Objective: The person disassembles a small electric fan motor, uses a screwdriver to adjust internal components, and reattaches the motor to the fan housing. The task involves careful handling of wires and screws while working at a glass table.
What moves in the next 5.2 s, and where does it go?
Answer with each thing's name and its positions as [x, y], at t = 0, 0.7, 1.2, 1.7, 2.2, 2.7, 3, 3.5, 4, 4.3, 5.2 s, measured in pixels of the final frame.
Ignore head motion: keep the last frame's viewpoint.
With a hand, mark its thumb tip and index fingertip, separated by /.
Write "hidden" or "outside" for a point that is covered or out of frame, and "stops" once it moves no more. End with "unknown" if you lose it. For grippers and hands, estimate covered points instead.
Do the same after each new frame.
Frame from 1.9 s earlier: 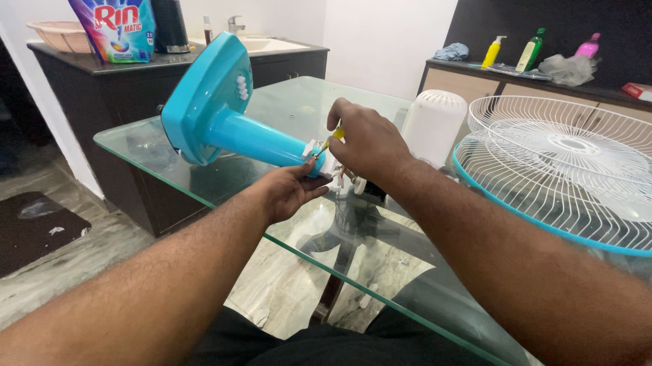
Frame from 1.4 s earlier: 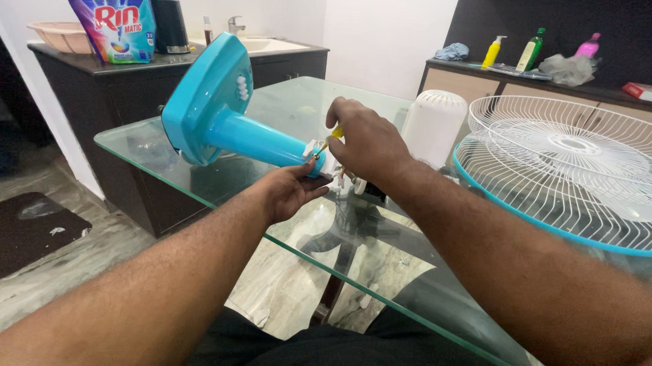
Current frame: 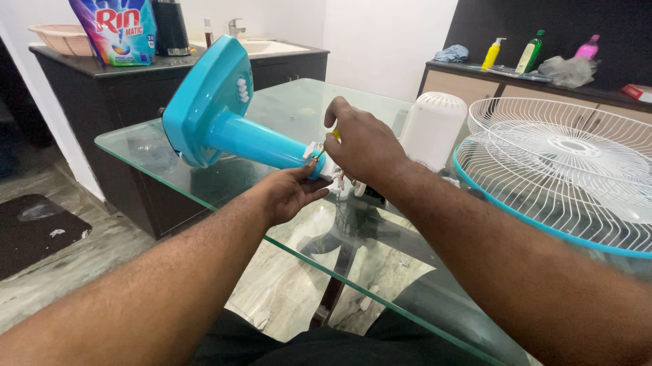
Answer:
yellow-handled screwdriver: [334, 135] [329, 132] [329, 132] [331, 132] [329, 134] [332, 135] [334, 133] [336, 136] [335, 134] [338, 135] [318, 145]
right hand: [330, 138]/[334, 123] [323, 133]/[328, 126] [321, 133]/[335, 128] [327, 131]/[336, 123] [321, 140]/[327, 133] [319, 142]/[330, 139] [322, 138]/[338, 134] [329, 133]/[340, 130] [323, 130]/[335, 133] [327, 127]/[339, 134] [314, 160]/[323, 149]

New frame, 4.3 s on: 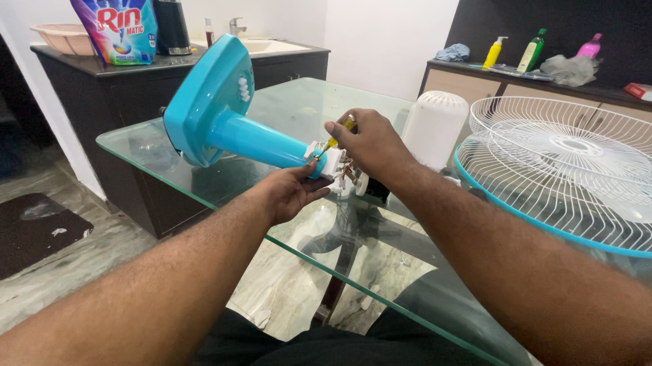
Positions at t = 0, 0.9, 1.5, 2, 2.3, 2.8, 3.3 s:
yellow-handled screwdriver: [339, 133] [319, 143] [321, 153] stops
right hand: [328, 125]/[340, 133] [315, 158]/[324, 148] [320, 163]/[324, 151] stops

